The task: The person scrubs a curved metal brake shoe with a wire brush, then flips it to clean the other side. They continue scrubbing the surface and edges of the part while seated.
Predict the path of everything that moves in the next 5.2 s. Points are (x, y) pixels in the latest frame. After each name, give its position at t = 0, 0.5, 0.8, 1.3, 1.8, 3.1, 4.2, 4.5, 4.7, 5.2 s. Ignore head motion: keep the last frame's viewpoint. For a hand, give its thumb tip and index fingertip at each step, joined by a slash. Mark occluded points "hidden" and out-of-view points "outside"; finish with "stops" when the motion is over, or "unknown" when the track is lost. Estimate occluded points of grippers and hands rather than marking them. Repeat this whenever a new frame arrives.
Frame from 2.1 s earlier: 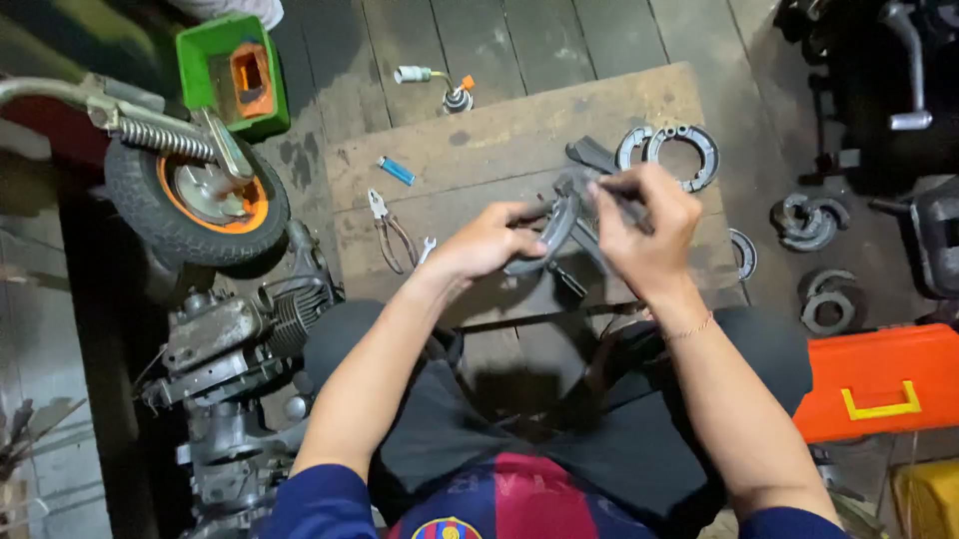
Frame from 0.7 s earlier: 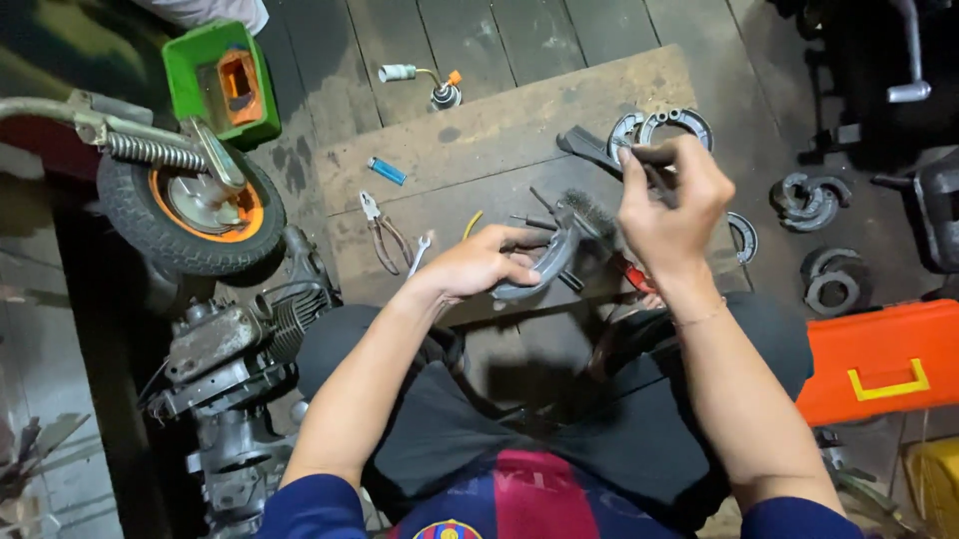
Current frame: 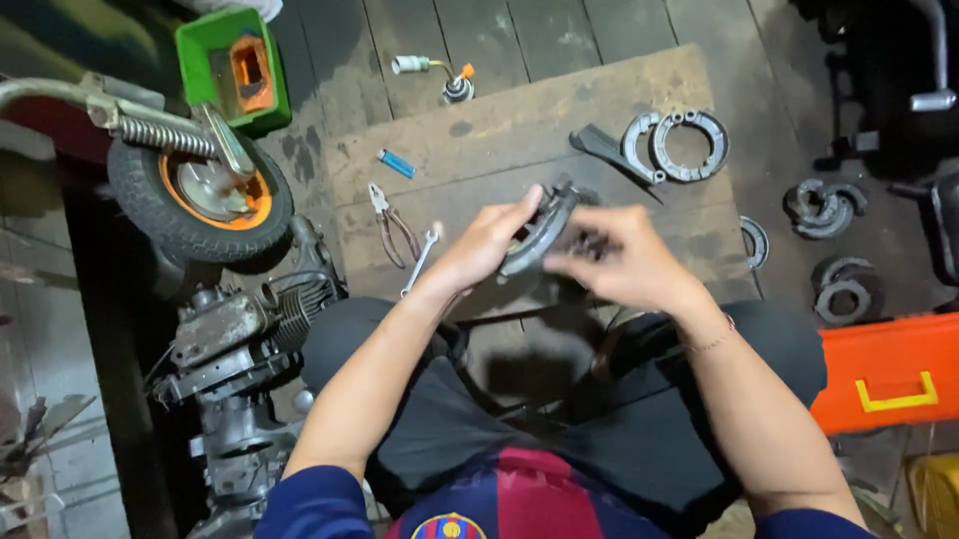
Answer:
curved metal brake shoe: (545, 234) (544, 221) (538, 211) (546, 212) (540, 206) (548, 196) (559, 205) (560, 199) stops
small dark-handled wire brush: (584, 244) (621, 213) (639, 199) (616, 226) (611, 227) (583, 256) (583, 261) (592, 246) (593, 242) (579, 249)
left hand: (547, 191)/(557, 215) (532, 186)/(540, 226) (525, 174)/(536, 205) (547, 189)/(545, 218) (545, 182)/(546, 206) (538, 180)/(537, 210) (555, 187)/(554, 213) (556, 187)/(563, 184) (543, 184)/(550, 196) (555, 186)/(558, 188)
right hand: (549, 235)/(564, 229) (576, 185)/(592, 198) (607, 166)/(617, 175) (570, 214)/(582, 212) (577, 212)/(580, 218) (553, 242)/(557, 248) (542, 265)/(552, 259) (563, 231)/(573, 239) (565, 222)/(572, 230) (552, 239)/(556, 250)

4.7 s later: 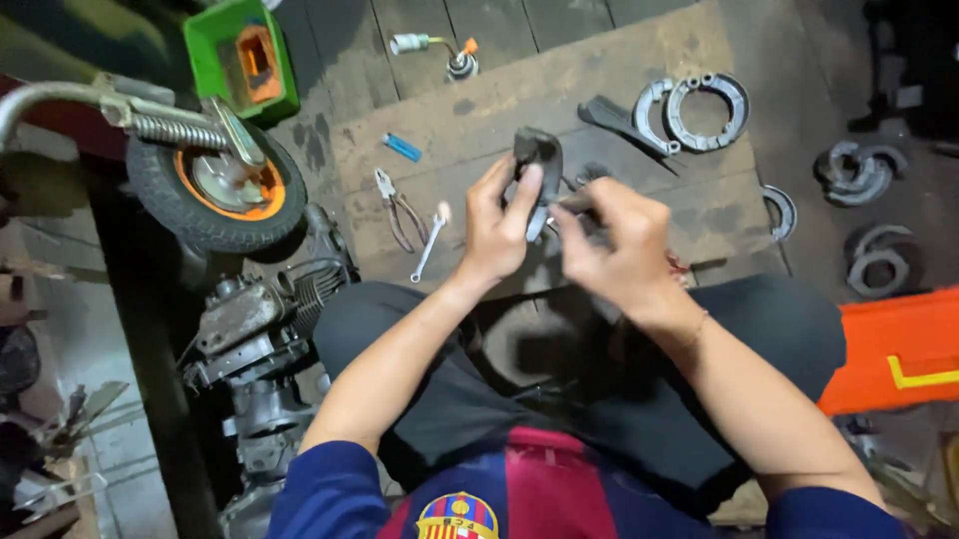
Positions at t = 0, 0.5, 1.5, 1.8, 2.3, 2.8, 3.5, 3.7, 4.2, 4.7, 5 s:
curved metal brake shoe: (545, 180) (550, 175) (546, 189) (559, 198) (565, 213) (568, 208) (549, 194) (541, 188) (527, 182) (509, 158) (511, 162)
small dark-handled wire brush: (587, 225) (574, 233) (603, 214) (610, 185) (613, 190) (617, 191) (677, 164) (669, 169) (634, 201) (591, 209) (581, 210)
left hand: (535, 167)/(544, 179) (545, 168)/(551, 170) (527, 160)/(551, 185) (556, 169)/(559, 212) (549, 185)/(553, 217) (563, 177)/(572, 199) (541, 165)/(547, 171) (529, 152)/(539, 165) (510, 150)/(530, 175) (477, 124)/(515, 139) (477, 126)/(518, 143)
right hand: (559, 205)/(566, 213) (546, 223)/(549, 235) (566, 198)/(564, 196) (584, 172)/(579, 171) (584, 178)/(578, 171) (590, 177)/(583, 177) (630, 140)/(639, 125) (629, 152)/(657, 132) (605, 188)/(617, 183) (565, 207)/(569, 183) (560, 204)/(560, 195)

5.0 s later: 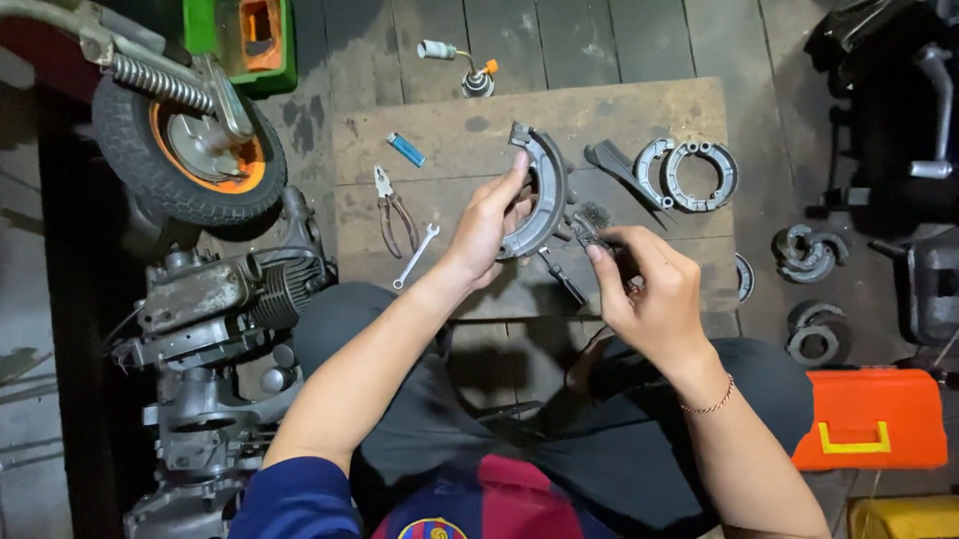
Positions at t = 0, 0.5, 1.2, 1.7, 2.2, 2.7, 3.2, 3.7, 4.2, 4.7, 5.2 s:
curved metal brake shoe: (550, 195) (551, 198) (552, 202) (554, 203) (552, 207) (553, 206) (552, 205) (561, 209) (563, 217) (556, 207) (557, 201)
small dark-handled wire brush: (614, 255) (592, 272) (587, 267) (591, 266) (587, 275) (580, 288) (597, 261) (606, 259) (614, 250) (694, 236) (605, 269)
left hand: (526, 154)/(556, 177) (529, 157)/(553, 184) (535, 165)/(560, 201) (529, 166)/(557, 194) (527, 167)/(556, 196) (527, 170)/(559, 190) (526, 169)/(554, 197) (540, 172)/(572, 198) (548, 182)/(575, 207) (537, 166)/(562, 214) (535, 159)/(565, 185)
right hand: (594, 245)/(595, 236) (569, 259)/(569, 253) (564, 259)/(567, 254) (569, 253)/(570, 249) (571, 263)/(567, 258) (559, 272)/(559, 266) (578, 248)/(578, 243) (593, 239)/(590, 236) (597, 234)/(595, 229) (670, 210)/(667, 210) (581, 249)/(588, 251)

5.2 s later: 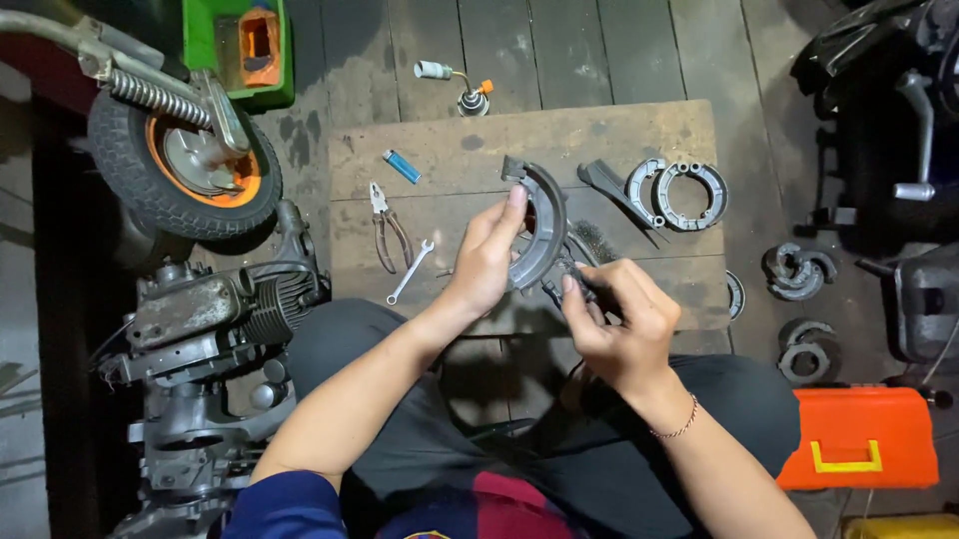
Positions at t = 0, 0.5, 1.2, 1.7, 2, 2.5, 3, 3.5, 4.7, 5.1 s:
curved metal brake shoe: (548, 225) (560, 236) (552, 234) (558, 250) (564, 255) (566, 261) stops
small dark-handled wire brush: (596, 292) (602, 284) (643, 252) (619, 267) (622, 273) (650, 250) (634, 274) (628, 273) (623, 277) (620, 275)
left hand: (527, 184)/(557, 208) (536, 205)/(555, 240) (541, 192)/(568, 224) (553, 211)/(561, 249) (556, 219)/(551, 266) (566, 229)/(572, 247) (568, 226)/(556, 270) (571, 225)/(571, 255) (566, 236)/(575, 253) (566, 236)/(575, 246)
right hand: (572, 272)/(580, 275) (583, 264)/(588, 273) (628, 235)/(632, 237) (594, 254)/(593, 251) (595, 259)/(596, 258) (631, 232)/(632, 234) (614, 250)/(614, 255) (602, 259)/(604, 260) stops

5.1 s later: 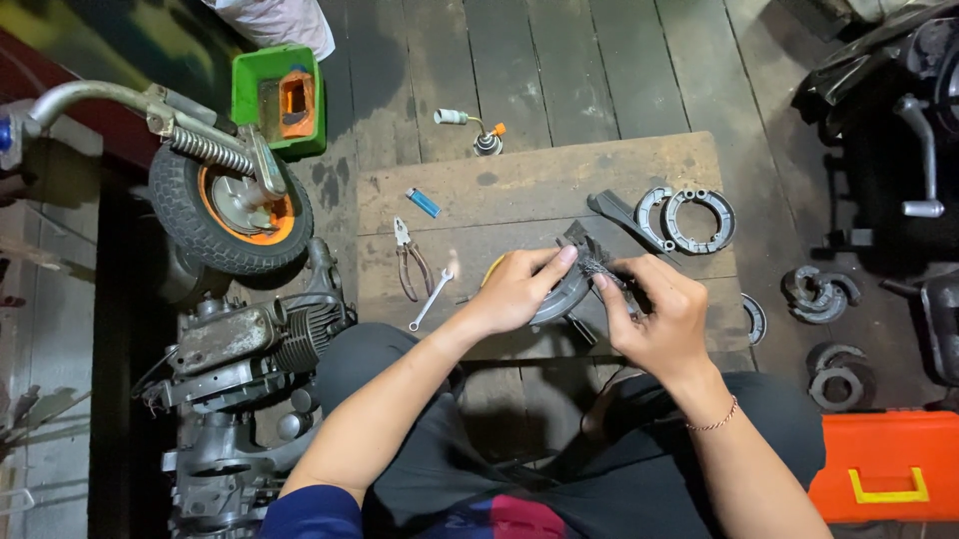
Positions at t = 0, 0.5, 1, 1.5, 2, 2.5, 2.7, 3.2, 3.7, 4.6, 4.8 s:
small dark-handled wire brush: (623, 287) (611, 294) (609, 295) (609, 295) (610, 294) (616, 287) (608, 293) (594, 303) (606, 291) (581, 313) (600, 291)
left hand: (571, 254)/(582, 265) (575, 249)/(580, 261) (575, 251)/(582, 251) (574, 247)/(577, 242) (571, 247)/(574, 243) (576, 251)/(577, 250) (576, 254)/(572, 252) (577, 253)/(573, 248) (573, 248)/(570, 244) (572, 247)/(571, 251) (576, 245)/(575, 250)
right hand: (602, 274)/(607, 275) (596, 287)/(603, 291) (592, 289)/(603, 292) (592, 284)/(598, 285) (596, 283)/(598, 281) (603, 275)/(606, 279) (586, 290)/(599, 296) (579, 298)/(589, 306) (592, 283)/(600, 284) (563, 305)/(574, 315) (583, 284)/(596, 297)

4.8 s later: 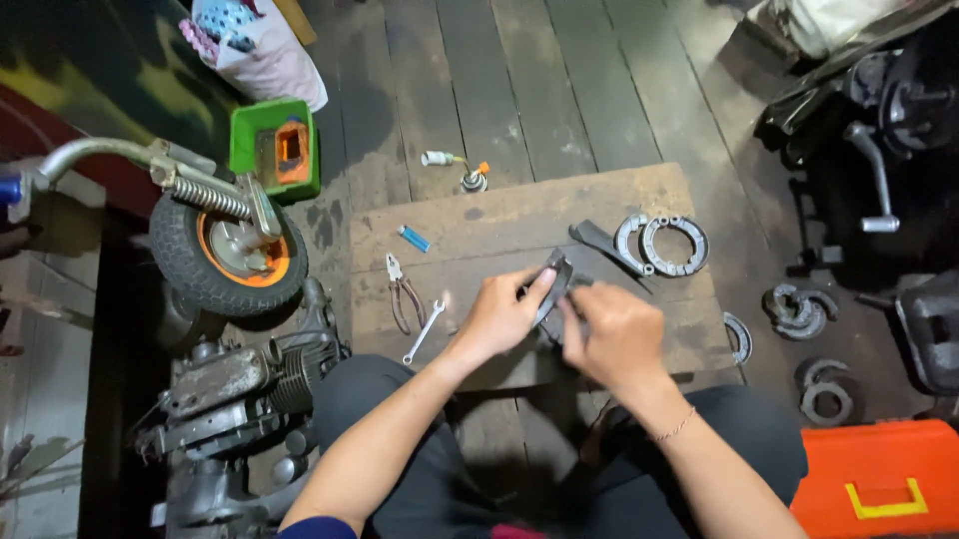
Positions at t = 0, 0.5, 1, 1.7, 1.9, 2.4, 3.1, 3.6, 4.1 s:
small dark-handled wire brush: (580, 311) (567, 330) (581, 311) (577, 307) (569, 319) (576, 311) stops
right hand: (563, 305)/(577, 317) (552, 325)/(558, 330) (562, 299)/(568, 294) (563, 297)/(566, 292) (549, 311)/(553, 307) (557, 304)/(563, 298) (557, 303)/(564, 300) (563, 300)/(566, 295) (563, 303)/(569, 302)

